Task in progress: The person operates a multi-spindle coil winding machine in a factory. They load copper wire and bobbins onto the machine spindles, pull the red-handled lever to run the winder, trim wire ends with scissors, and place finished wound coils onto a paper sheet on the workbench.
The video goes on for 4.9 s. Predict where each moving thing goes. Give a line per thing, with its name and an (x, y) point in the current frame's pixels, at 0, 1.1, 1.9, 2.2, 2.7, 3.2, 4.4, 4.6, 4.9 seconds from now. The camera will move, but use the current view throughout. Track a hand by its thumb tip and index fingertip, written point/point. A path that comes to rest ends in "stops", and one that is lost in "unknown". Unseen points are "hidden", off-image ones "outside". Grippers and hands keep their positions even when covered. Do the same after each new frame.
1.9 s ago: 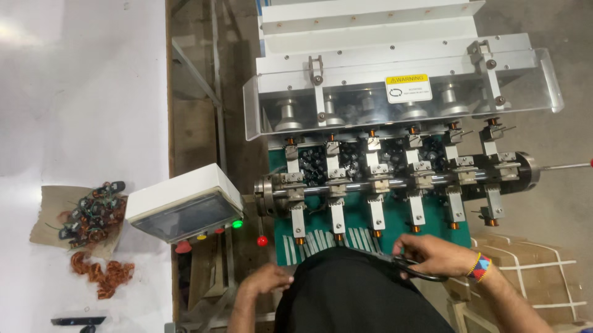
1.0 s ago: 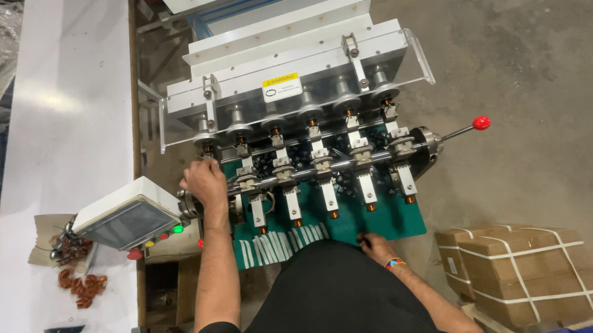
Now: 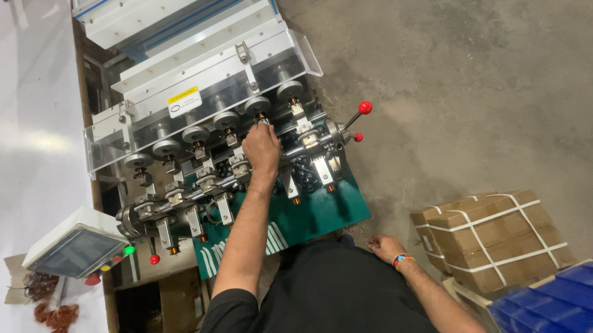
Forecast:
copper coil on black bobbin: (330, 189) (330, 189) (321, 218) (283, 238) (217, 274) (217, 256) (259, 243) (247, 246) (229, 266)
left hand: (269, 123)/(265, 129) (326, 154)/(326, 143) (312, 243)/(312, 231) (265, 280)/(269, 264) (240, 277)/(244, 258) (236, 255)/(243, 240) (275, 251)/(273, 236) (263, 251)/(261, 239) (247, 272)/(244, 258)
right hand: (365, 244)/(365, 239) (365, 232)/(367, 229) (336, 210)/(335, 225) (285, 252)/(293, 272) (255, 263)/(253, 276) (252, 251)/(253, 264) (273, 263)/(279, 267) (274, 257)/(277, 258) (268, 227)/(268, 222)

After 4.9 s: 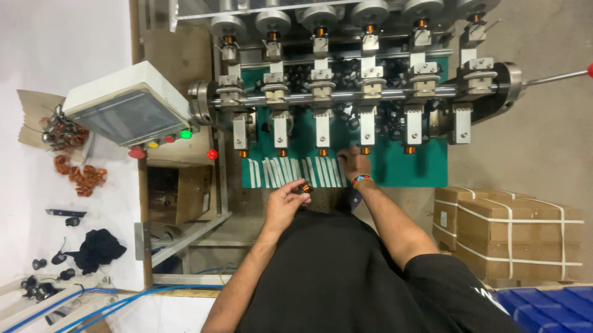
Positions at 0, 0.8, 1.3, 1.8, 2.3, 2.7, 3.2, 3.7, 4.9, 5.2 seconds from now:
copper coil on black bobbin: (305, 188) (320, 193) (333, 197) (366, 185) (408, 174) hidden hidden hidden hidden hidden
copper coil on black bobbin: (410, 150) (410, 150) (410, 150) (410, 150) (410, 150) (413, 153) (315, 202) (309, 170) (321, 179) (302, 196)
white tape strip: (342, 171) (323, 212) (328, 191) (354, 182) (396, 174) hidden hidden hidden hidden hidden
left hand: (305, 195)/(303, 180) (316, 202)/(323, 189) (325, 193)/(334, 185) (359, 188)/(357, 174) (345, 186)/(343, 185) (330, 196)/(330, 189) (313, 208)/(326, 192) (312, 179)/(313, 160) (321, 187)/(316, 172) (302, 202)/(300, 187)
right hand: (336, 156)/(336, 151) (326, 211)/(331, 202) (346, 188)/(350, 182) (369, 188)/(366, 176) (400, 173)/(397, 167) (413, 150)/(397, 157) (334, 189)/(322, 207) (330, 189)/(319, 190) (338, 189)/(338, 184) (332, 157)/(333, 153)

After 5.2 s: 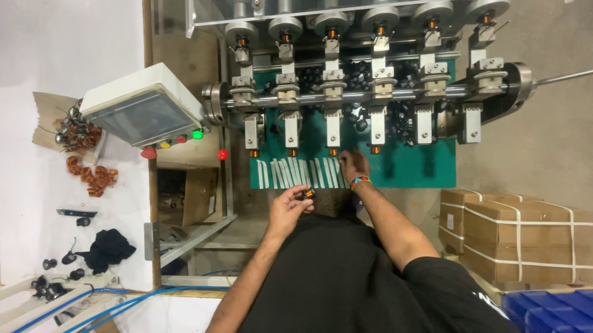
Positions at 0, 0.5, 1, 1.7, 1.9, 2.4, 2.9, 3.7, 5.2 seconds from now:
copper coil on black bobbin: (308, 194) (314, 185) (333, 185) (373, 189) (367, 184) (408, 154) (412, 169) stops
copper coil on black bobbin: (376, 149) (376, 149) (376, 149) (376, 149) (376, 149) (376, 149) (349, 186) (338, 161) (307, 180)
white tape strip: (339, 172) (318, 201) (343, 195) (375, 190) (382, 186) (399, 177) (414, 169) stops
left hand: (307, 201)/(305, 186) (319, 194)/(321, 168) (336, 192)/(340, 178) (369, 198)/(364, 170) (367, 192)/(356, 170) (342, 202)/(337, 190) (326, 206)/(331, 190) (335, 177)/(334, 157) (308, 187)/(305, 172)
right hand: (336, 157)/(337, 153) (326, 194)/(326, 183) (348, 206)/(348, 209) (374, 182)/(373, 177) (378, 194)/(375, 182) (398, 159)/(399, 153) (361, 178)/(352, 193) (353, 184)/(341, 188) (339, 174)/(342, 163)

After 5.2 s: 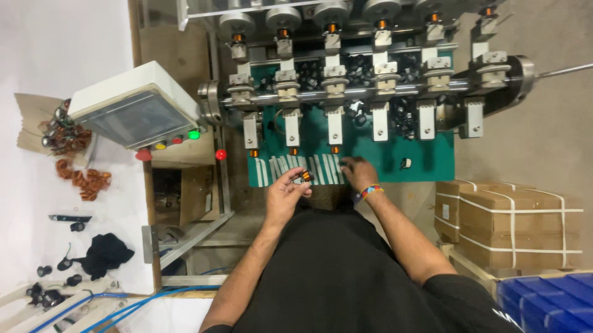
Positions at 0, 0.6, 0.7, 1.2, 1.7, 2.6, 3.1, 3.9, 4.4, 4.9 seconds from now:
copper coil on black bobbin: (306, 177) (319, 178) (330, 173) (366, 182) (368, 180) (332, 190) (382, 174) (399, 155) stops
copper coil on black bobbin: (335, 149) (335, 149) (335, 149) (335, 149) (335, 149) (335, 149) (335, 149) (364, 188) (338, 166) (315, 176)
white tape strip: (338, 169) (325, 197) (335, 197) (362, 181) (364, 174) (335, 188) (360, 175) (401, 155) stops
left hand: (306, 183)/(302, 168) (317, 188)/(318, 169) (326, 188)/(330, 167) (357, 185)/(362, 174) (363, 191)/(359, 167) (323, 185)/(326, 187) (318, 205)/(316, 196) (362, 195)/(363, 176) (339, 174)/(333, 157) (320, 187)/(320, 170)
right hand: (337, 168)/(339, 157) (326, 189)/(326, 177) (334, 181)/(335, 168) (378, 189)/(378, 187) (375, 177)/(372, 170) (335, 197)/(336, 183) (372, 171)/(379, 163) (363, 174)/(362, 199) (355, 176)/(342, 178) (331, 195)/(331, 195)

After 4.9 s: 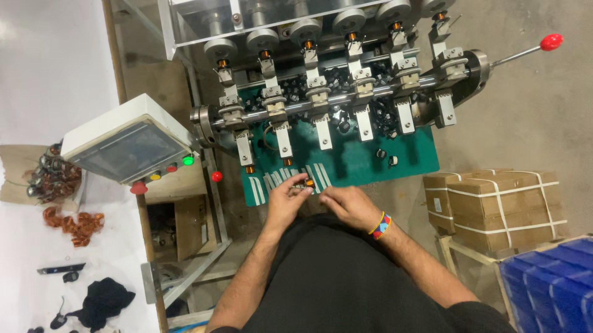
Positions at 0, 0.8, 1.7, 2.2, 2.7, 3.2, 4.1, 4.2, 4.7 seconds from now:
copper coil on black bobbin: (307, 183) (305, 183) (320, 185) (318, 192) (319, 191) (366, 170) (369, 144) stops
copper coil on black bobbin: (288, 162) (288, 162) (288, 162) (288, 162) (288, 162) (290, 169) (294, 180) (303, 192) (315, 192)
white tape strip: (325, 175) (325, 175) (335, 203) (321, 191) (323, 191) (363, 170) (370, 145) stops
left hand: (313, 193)/(311, 178) (308, 191)/(301, 178) (321, 193)/(318, 176) (309, 194)/(317, 188) (323, 199)/(319, 170) (308, 158)/(298, 156) (287, 188)/(284, 177) (296, 198)/(295, 184) (314, 201)/(318, 185)
right hand: (325, 199)/(324, 199) (325, 183)/(325, 171) (324, 187)/(320, 173) (327, 188)/(328, 185) (329, 184)/(329, 181) (360, 172)/(360, 164) (298, 172)/(297, 189) (306, 182)/(312, 201) (328, 196)/(325, 201)

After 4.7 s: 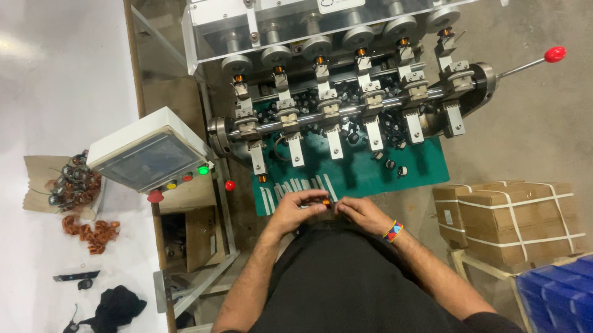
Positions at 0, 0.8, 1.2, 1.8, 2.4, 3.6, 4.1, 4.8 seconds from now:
copper coil on black bobbin: (325, 202) (306, 213) (303, 204) (319, 193) (325, 191) (369, 159) stops
copper coil on black bobbin: (262, 179) (262, 179) (262, 179) (262, 179) (262, 179) (262, 179) (278, 197) (336, 186)
white tape strip: (330, 187) (330, 187) (330, 187) (330, 207) (330, 189) (371, 159) stops
left hand: (324, 210)/(328, 195) (311, 219)/(302, 207) (308, 210)/(300, 197) (324, 202)/(326, 186) (330, 199)/(323, 176) (254, 171)/(251, 168) (275, 202)/(272, 191) (329, 195)/(331, 181)
right hand: (338, 206)/(336, 211) (322, 175)/(320, 167) (328, 205)/(329, 201) (336, 215)/(335, 216) (347, 187)/(346, 178) (325, 186)/(324, 177) (289, 189)/(290, 206) (342, 192)/(340, 209)

